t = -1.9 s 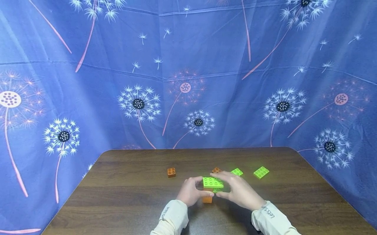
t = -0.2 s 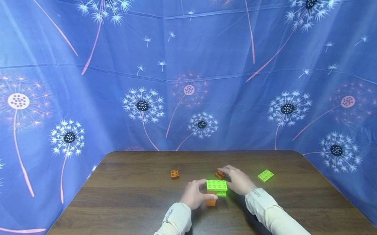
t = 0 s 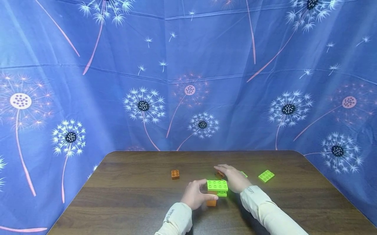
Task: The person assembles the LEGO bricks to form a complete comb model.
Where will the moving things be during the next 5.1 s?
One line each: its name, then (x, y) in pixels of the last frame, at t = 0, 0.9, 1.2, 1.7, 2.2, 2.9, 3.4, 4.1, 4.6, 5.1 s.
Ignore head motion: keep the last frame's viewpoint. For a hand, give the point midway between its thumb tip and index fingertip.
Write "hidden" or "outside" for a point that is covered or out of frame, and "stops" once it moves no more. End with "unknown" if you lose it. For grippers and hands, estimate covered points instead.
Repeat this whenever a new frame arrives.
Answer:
orange square LEGO brick: (220, 174) (222, 177) (223, 178) (227, 173) (223, 171) (215, 177) (213, 181) stops
right hand: (228, 176) (227, 182) (225, 181) (227, 174) (223, 171) (213, 178) (213, 183) stops

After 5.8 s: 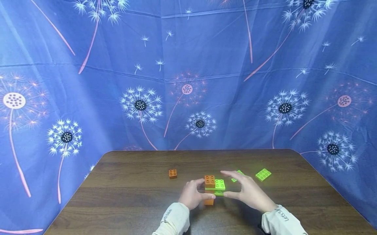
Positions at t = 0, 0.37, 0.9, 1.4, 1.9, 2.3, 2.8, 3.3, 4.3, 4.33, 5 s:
lime green LEGO plate: (237, 176) (237, 176) (237, 176) (237, 176) (237, 177) (238, 182) (238, 181) (231, 177) (220, 175) (220, 175) (215, 178)
right hand: (226, 184) (236, 182) (240, 179) (240, 179) (238, 180) (240, 185) (238, 183) (229, 178) (218, 175) (217, 175) (212, 180)

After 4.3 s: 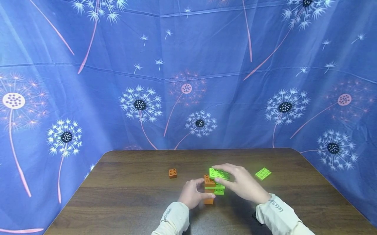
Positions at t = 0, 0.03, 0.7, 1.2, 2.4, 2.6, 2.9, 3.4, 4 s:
left hand: (216, 191) (216, 191) (216, 191) (217, 191) (217, 192) (217, 192) (217, 192) (212, 193) (187, 181)
right hand: (217, 174) (217, 174) (211, 179) stops

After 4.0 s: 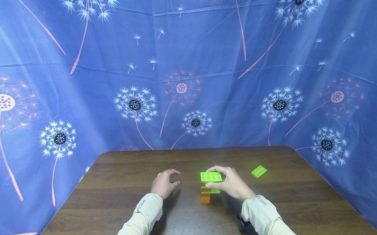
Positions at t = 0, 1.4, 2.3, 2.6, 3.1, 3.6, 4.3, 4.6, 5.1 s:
orange square LEGO brick: hidden (175, 177) (195, 167) (202, 169) (206, 173) stops
left hand: (183, 181) (178, 181) (199, 169) (206, 172) (210, 176) (211, 177) stops

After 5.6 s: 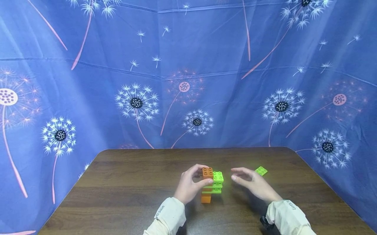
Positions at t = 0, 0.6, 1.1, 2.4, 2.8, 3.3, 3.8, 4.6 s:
lime green LEGO plate: (260, 172) (260, 172) (257, 174) (235, 170) (219, 170) (214, 171) (213, 171) (214, 168)
right hand: (236, 176) (263, 176) (264, 175) (233, 169) (217, 170) (209, 172) (209, 173) (211, 170)

